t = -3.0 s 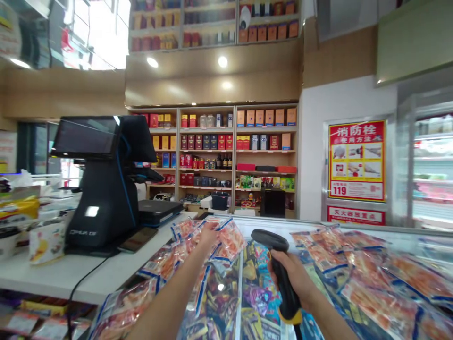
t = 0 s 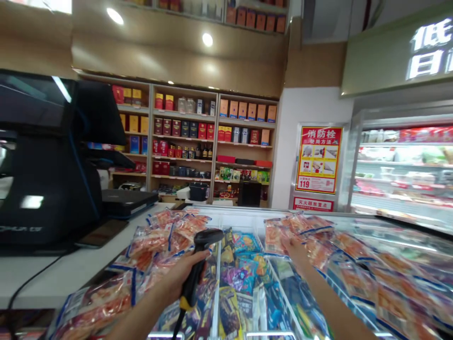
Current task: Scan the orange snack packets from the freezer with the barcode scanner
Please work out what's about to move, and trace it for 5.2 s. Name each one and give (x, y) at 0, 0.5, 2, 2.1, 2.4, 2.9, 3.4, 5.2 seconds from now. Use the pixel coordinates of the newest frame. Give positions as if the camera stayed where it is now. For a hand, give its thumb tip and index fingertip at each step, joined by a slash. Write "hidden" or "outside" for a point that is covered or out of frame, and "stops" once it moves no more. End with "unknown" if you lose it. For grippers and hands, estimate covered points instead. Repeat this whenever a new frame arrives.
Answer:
black and yellow barcode scanner: (197, 263) (201, 262) (193, 259) (179, 260) (153, 260) (161, 257) (173, 253) (224, 280)
orange snack packet: hidden (261, 217) (250, 226) (240, 228) (214, 240) (211, 232) (217, 230) (217, 231)
left hand: (208, 253)/(206, 262) (214, 254)/(208, 269) (208, 249)/(202, 256) (196, 247)/(190, 255) (170, 245)/(165, 252) (178, 241)/(171, 251) (188, 238)/(182, 251) (242, 268)/(235, 282)

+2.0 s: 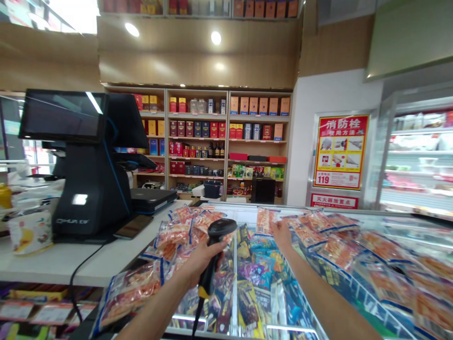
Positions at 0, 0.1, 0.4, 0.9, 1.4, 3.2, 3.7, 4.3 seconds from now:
black and yellow barcode scanner: (213, 252) (201, 252) (179, 251) (185, 249) (195, 246) (243, 272) (238, 268) (195, 258)
orange snack packet: (266, 222) (257, 225) (231, 235) (228, 228) (233, 225) stops
orange snack packet: hidden hidden hidden hidden hidden (292, 221) (290, 221) (230, 241)
left hand: (227, 244)/(221, 250) (215, 241)/(210, 248) (192, 238)/(188, 244) (199, 235)/(193, 244) (208, 233)/(202, 244) (260, 263)/(254, 275) (254, 260)/(249, 267) (211, 248)/(207, 257)
right hand: (272, 222)/(274, 228) (264, 225)/(264, 231) (246, 233)/(251, 228) (242, 226)/(244, 222) (243, 222)/(242, 221) (298, 226)/(305, 219) (295, 226)/(302, 219) (236, 245)/(239, 234)

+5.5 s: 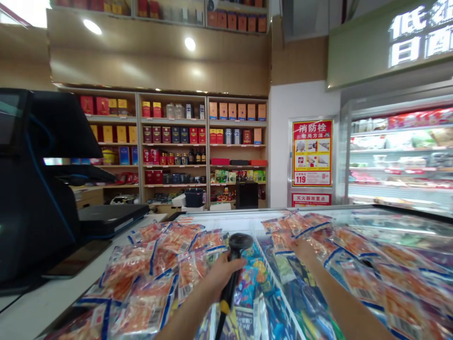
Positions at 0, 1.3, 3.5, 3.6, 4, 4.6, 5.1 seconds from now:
black and yellow barcode scanner: (233, 267) (222, 303) (225, 283) (221, 284) (193, 301) (167, 287) (123, 292)
orange snack packet: (284, 241) (271, 229) hidden hidden hidden hidden hidden
orange snack packet: hidden hidden hidden (295, 232) (263, 229) (243, 227) (199, 239)
left hand: (246, 259)/(242, 262) (237, 290)/(231, 299) (239, 268)/(236, 278) (235, 268)/(232, 277) (212, 283)/(207, 292) (186, 269)/(181, 281) (148, 269)/(142, 283)
right hand: (293, 244)/(294, 246) (280, 239)/(279, 240) unknown

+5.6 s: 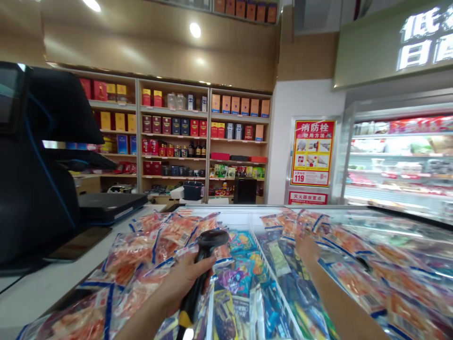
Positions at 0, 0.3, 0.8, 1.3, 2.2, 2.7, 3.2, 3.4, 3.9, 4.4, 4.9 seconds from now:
black and yellow barcode scanner: (201, 269) (214, 268) (221, 279) (176, 269) (159, 263) (216, 247) (204, 259) (187, 272) (166, 288) (143, 291) (139, 283)
orange snack packet: (295, 228) (298, 228) (266, 223) (239, 210) hidden hidden hidden hidden hidden hidden hidden
orange snack packet: (271, 221) (271, 221) (271, 221) (271, 221) (271, 221) (271, 221) (265, 237) (260, 239) (245, 215) (224, 212) (216, 213)
left hand: (216, 256)/(211, 267) (228, 256)/(223, 263) (238, 266)/(230, 276) (194, 254)/(187, 264) (178, 246)/(172, 258) (227, 237)/(223, 247) (217, 245)/(212, 254) (203, 254)/(197, 263) (185, 267)/(179, 277) (168, 271)/(160, 284) (163, 261)/(155, 275)
right hand: (297, 234)/(302, 237) (300, 239)/(301, 242) (275, 237)/(274, 238) (248, 225)/(248, 227) (250, 222)/(251, 223) (281, 229)/(280, 227) (275, 239)/(278, 245) (268, 241)/(270, 247) (253, 223)/(252, 225) (230, 222)/(230, 224) (223, 223)/(222, 225)

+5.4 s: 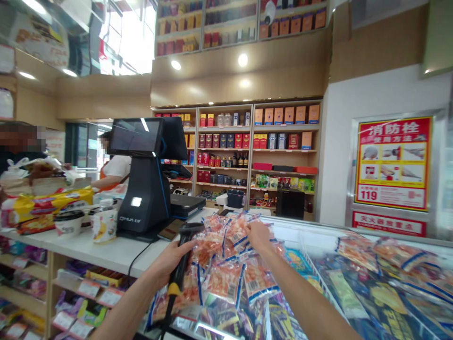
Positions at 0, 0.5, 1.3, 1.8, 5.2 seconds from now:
black and yellow barcode scanner: (181, 255) (248, 259) (282, 261) (273, 269) (274, 285)
orange snack packet: (356, 252) (356, 252) (342, 251) (345, 254) hidden
left hand: (200, 238)/(193, 250) (262, 248)/(256, 258) (296, 255)/(288, 263) (287, 261)/(280, 267) (290, 280)/(285, 283)
right hand: (248, 226)/(249, 231) (333, 246)/(333, 247) (351, 266)/(350, 271) (352, 252)/(353, 259) (357, 253)/(357, 257)

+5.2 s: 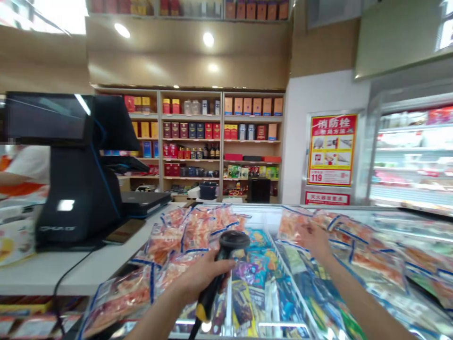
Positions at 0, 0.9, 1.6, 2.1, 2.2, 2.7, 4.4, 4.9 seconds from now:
black and yellow barcode scanner: (219, 269) (209, 277) (192, 268) (217, 268) (221, 267) (213, 270) (259, 266) (264, 266)
orange snack packet: (294, 228) (269, 226) (240, 241) hidden hidden hidden hidden hidden
orange snack packet: hidden (310, 245) (310, 245) (310, 243) (308, 241) (267, 217) hidden hidden
orange snack packet: hidden hidden hidden hidden hidden hidden (380, 263) (327, 260)
left hand: (234, 261)/(230, 265) (222, 272)/(218, 275) (208, 256)/(203, 265) (232, 258)/(227, 266) (236, 258)/(230, 265) (229, 263)/(224, 267) (272, 257)/(266, 264) (279, 257)/(272, 263)
right hand: (296, 226)/(297, 229) (273, 224)/(275, 228) (249, 239)/(252, 239) (317, 245)/(323, 254) (313, 243)/(318, 251) (275, 226)/(274, 228) (348, 249)/(349, 244) (333, 255)/(327, 248)

